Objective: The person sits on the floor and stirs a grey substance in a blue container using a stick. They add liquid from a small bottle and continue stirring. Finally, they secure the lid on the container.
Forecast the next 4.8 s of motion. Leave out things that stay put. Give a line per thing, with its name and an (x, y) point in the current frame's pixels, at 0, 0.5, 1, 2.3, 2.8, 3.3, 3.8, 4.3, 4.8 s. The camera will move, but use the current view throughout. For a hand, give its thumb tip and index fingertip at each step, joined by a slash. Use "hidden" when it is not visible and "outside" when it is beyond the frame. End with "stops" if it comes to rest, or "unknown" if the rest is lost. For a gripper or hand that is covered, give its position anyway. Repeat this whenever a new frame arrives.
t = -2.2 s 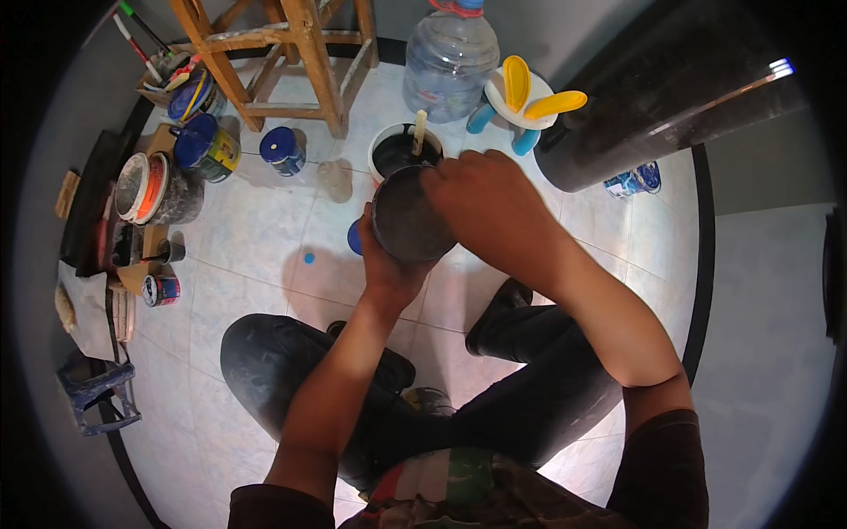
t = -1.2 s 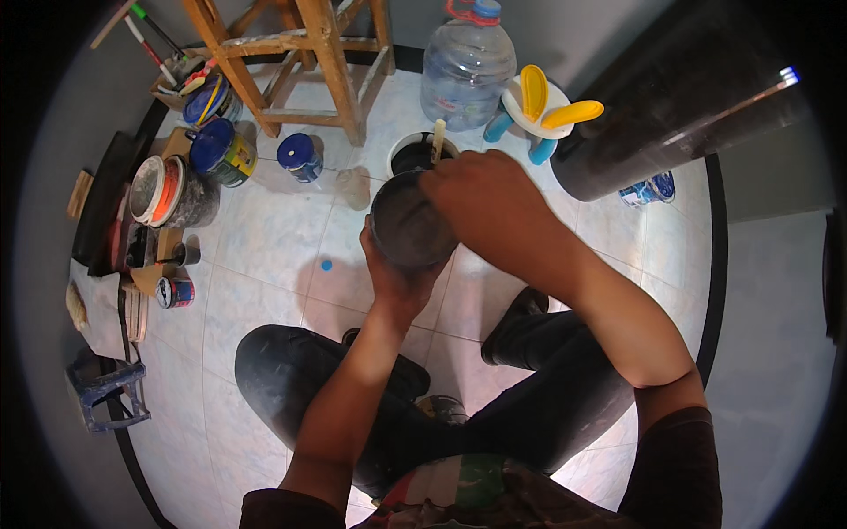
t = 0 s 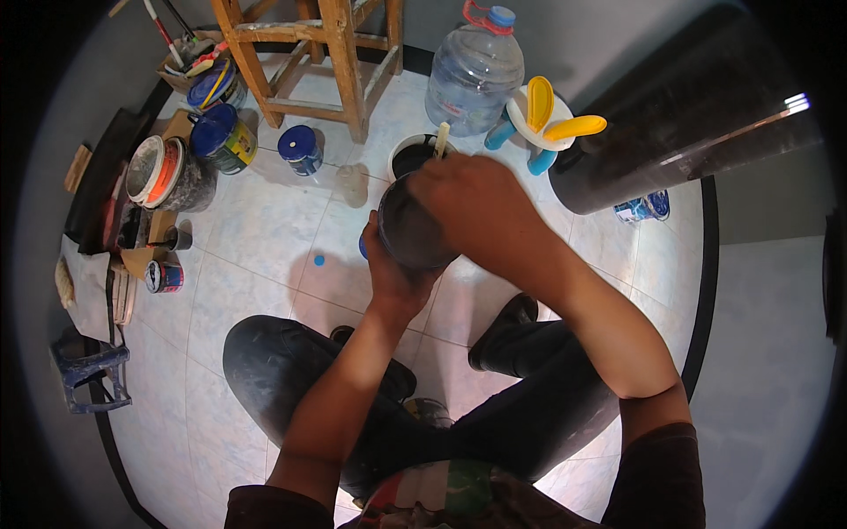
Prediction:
right hand: (449, 217)/(437, 206) (461, 217)/(455, 212) (441, 219)/(432, 213) (441, 216)/(438, 216) (451, 204)/(446, 200) (446, 198)/(446, 197) (438, 214)/(435, 211) (441, 215)/(437, 210) (442, 203)/(444, 195)

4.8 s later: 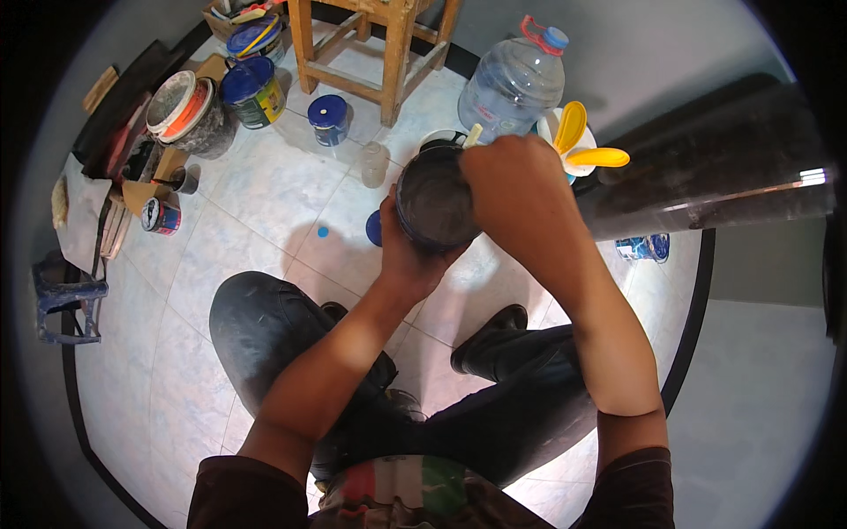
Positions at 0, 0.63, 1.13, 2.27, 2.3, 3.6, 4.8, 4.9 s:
blue paint container: (437, 202) (425, 210) (420, 207) (430, 203) (430, 203) (403, 195) (394, 192) (404, 201)
right hand: (476, 189)/(479, 182) (452, 205)/(454, 200) (451, 204)/(450, 198) (464, 187)/(462, 184) (470, 184)/(468, 180) (448, 213)/(449, 205) (434, 223)/(436, 210) (442, 199)/(445, 189)

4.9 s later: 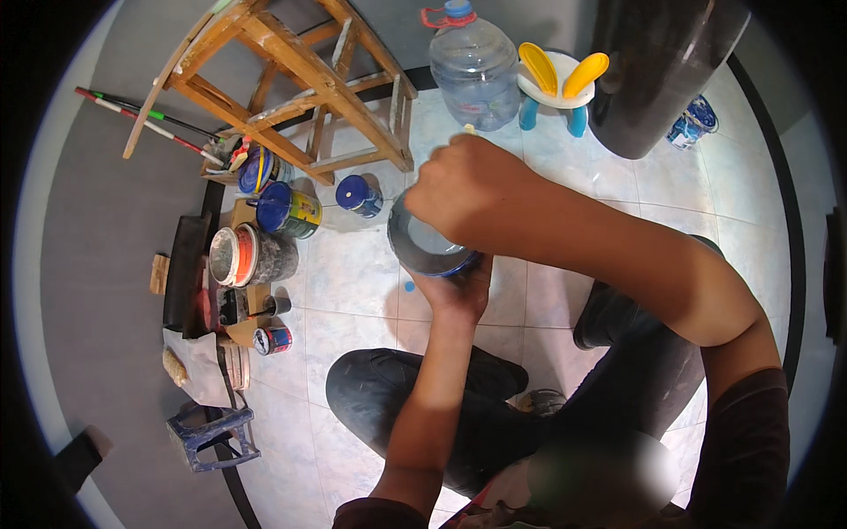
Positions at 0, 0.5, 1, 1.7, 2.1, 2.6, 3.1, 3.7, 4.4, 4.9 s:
thin black stirring stick: hidden hidden hidden (438, 236) (436, 233) (434, 229) (442, 249) (437, 234) (431, 216) (447, 198)
left hand: (407, 233)/(440, 208) (409, 233)/(445, 209) (406, 234)/(441, 206) (408, 236)/(445, 207) (408, 241)/(441, 208) (397, 240)/(429, 206) (398, 239)/(431, 204) (398, 237)/(430, 200) (393, 237)/(427, 204) (362, 255)/(397, 205)
right hand: (434, 226)/(431, 218) (438, 215)/(434, 210) (444, 223)/(440, 214) (442, 219)/(437, 208) (442, 263)/(438, 256) (449, 220)/(446, 213) (456, 228)/(448, 219) (461, 251)/(455, 241) (482, 215)/(465, 201) (497, 202)/(481, 195)

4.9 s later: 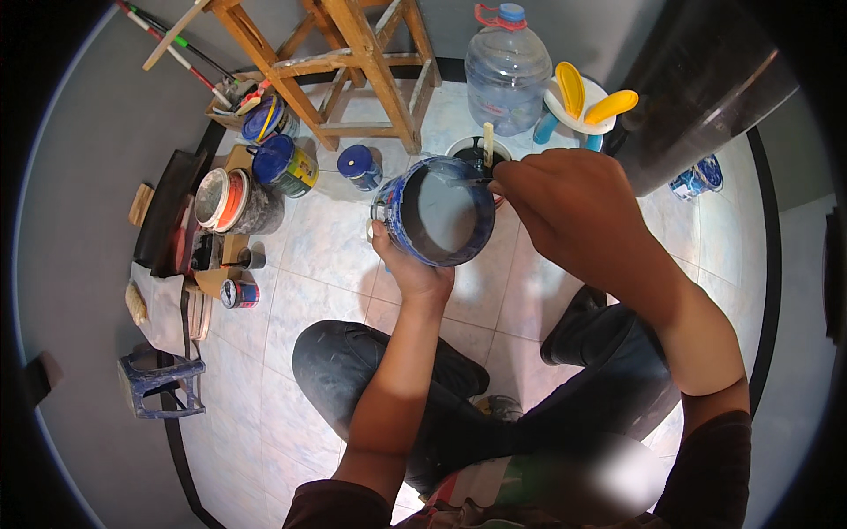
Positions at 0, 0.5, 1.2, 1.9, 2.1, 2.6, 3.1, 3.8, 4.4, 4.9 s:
blue paint container: (439, 213) (422, 205) (428, 205) (442, 198) (437, 199) (446, 197) (439, 198) (436, 196) (461, 210) (351, 195)
thin black stirring stick: (475, 181) (469, 199) (465, 192) (501, 192) (484, 187) (484, 199) (506, 185) (493, 190) (504, 177) (376, 152)
left hand: (364, 221)/(409, 180) (353, 221)/(391, 180) (378, 211)/(412, 182) (375, 216)/(419, 182) (373, 217)/(419, 183) (380, 212)/(425, 181) (375, 215)/(421, 183) (377, 220)/(424, 191) (401, 217)/(444, 190) (307, 218)/(345, 188)
right hand: (521, 197)/(508, 186) (506, 179)/(504, 183) (503, 191)/(500, 183) (561, 170)/(560, 165) (552, 165)/(550, 159) (553, 190)/(523, 182) (590, 170)/(564, 160) (588, 186)/(550, 176) (513, 171)/(512, 147) (477, 245)/(484, 229)

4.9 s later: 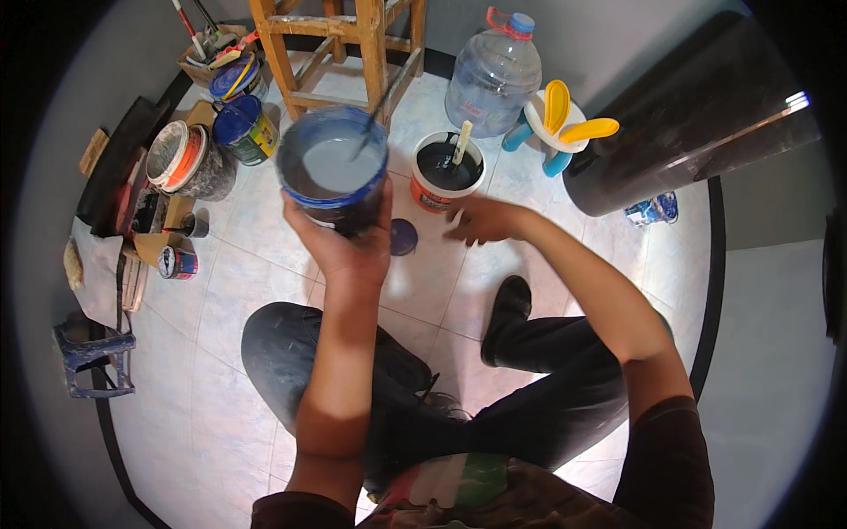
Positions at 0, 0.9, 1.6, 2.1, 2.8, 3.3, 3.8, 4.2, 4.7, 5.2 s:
blue paint container: (333, 167) (274, 184) (423, 193) (440, 205) (447, 210) (448, 210) (449, 210) (448, 211) (442, 207) (435, 203)
thin black stirring stick: (371, 126) (302, 133) (472, 161) (490, 182) (497, 189) (497, 190) (498, 190) (498, 191) (493, 184) (487, 177)
small clear plastic bottle: (370, 177) (369, 173) (572, 213) (520, 232) (498, 228) (488, 230) (481, 232) (475, 233) (466, 234) (408, 240)
left hand: (283, 183)/(326, 158) (243, 196)/(287, 166) (354, 206)/(403, 181) (367, 213)/(421, 189) (375, 214)/(424, 193) stops
right hand: (445, 240)/(451, 225) (356, 187)/(380, 157) (537, 245)/(559, 159) (530, 262)/(534, 197) (537, 262)/(532, 202) (538, 263)/(530, 203) unknown

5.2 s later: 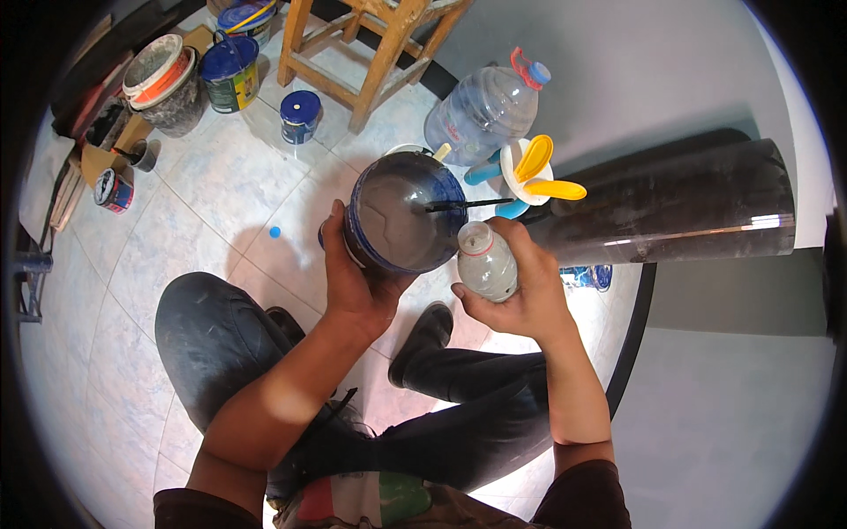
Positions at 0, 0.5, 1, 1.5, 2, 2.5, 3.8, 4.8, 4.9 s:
blue paint container: (405, 214) (390, 199) (327, 161) (331, 164) (368, 180) (381, 185) (382, 198) (389, 190) (391, 190)
thin black stirring stick: (464, 205) (451, 181) (387, 130) (394, 132) (378, 174) hidden hidden hidden hidden
small clear plastic bottle: (486, 263) (457, 288) (454, 242) (427, 261) stops
left hand: (330, 204)/(386, 192) (313, 196)/(375, 184) (253, 173)/(317, 151) (272, 167)/(329, 151) (303, 176)/(360, 158) (310, 181)/(366, 166) (321, 189)/(376, 173) stops
right hand: (461, 289)/(484, 226) (448, 268)/(488, 212) (435, 234)/(471, 234) (437, 253)/(480, 251) (400, 181)/(392, 156) (401, 148)/(407, 147) (396, 182)/(391, 167) (406, 159)/(402, 149) (414, 168)/(409, 160)

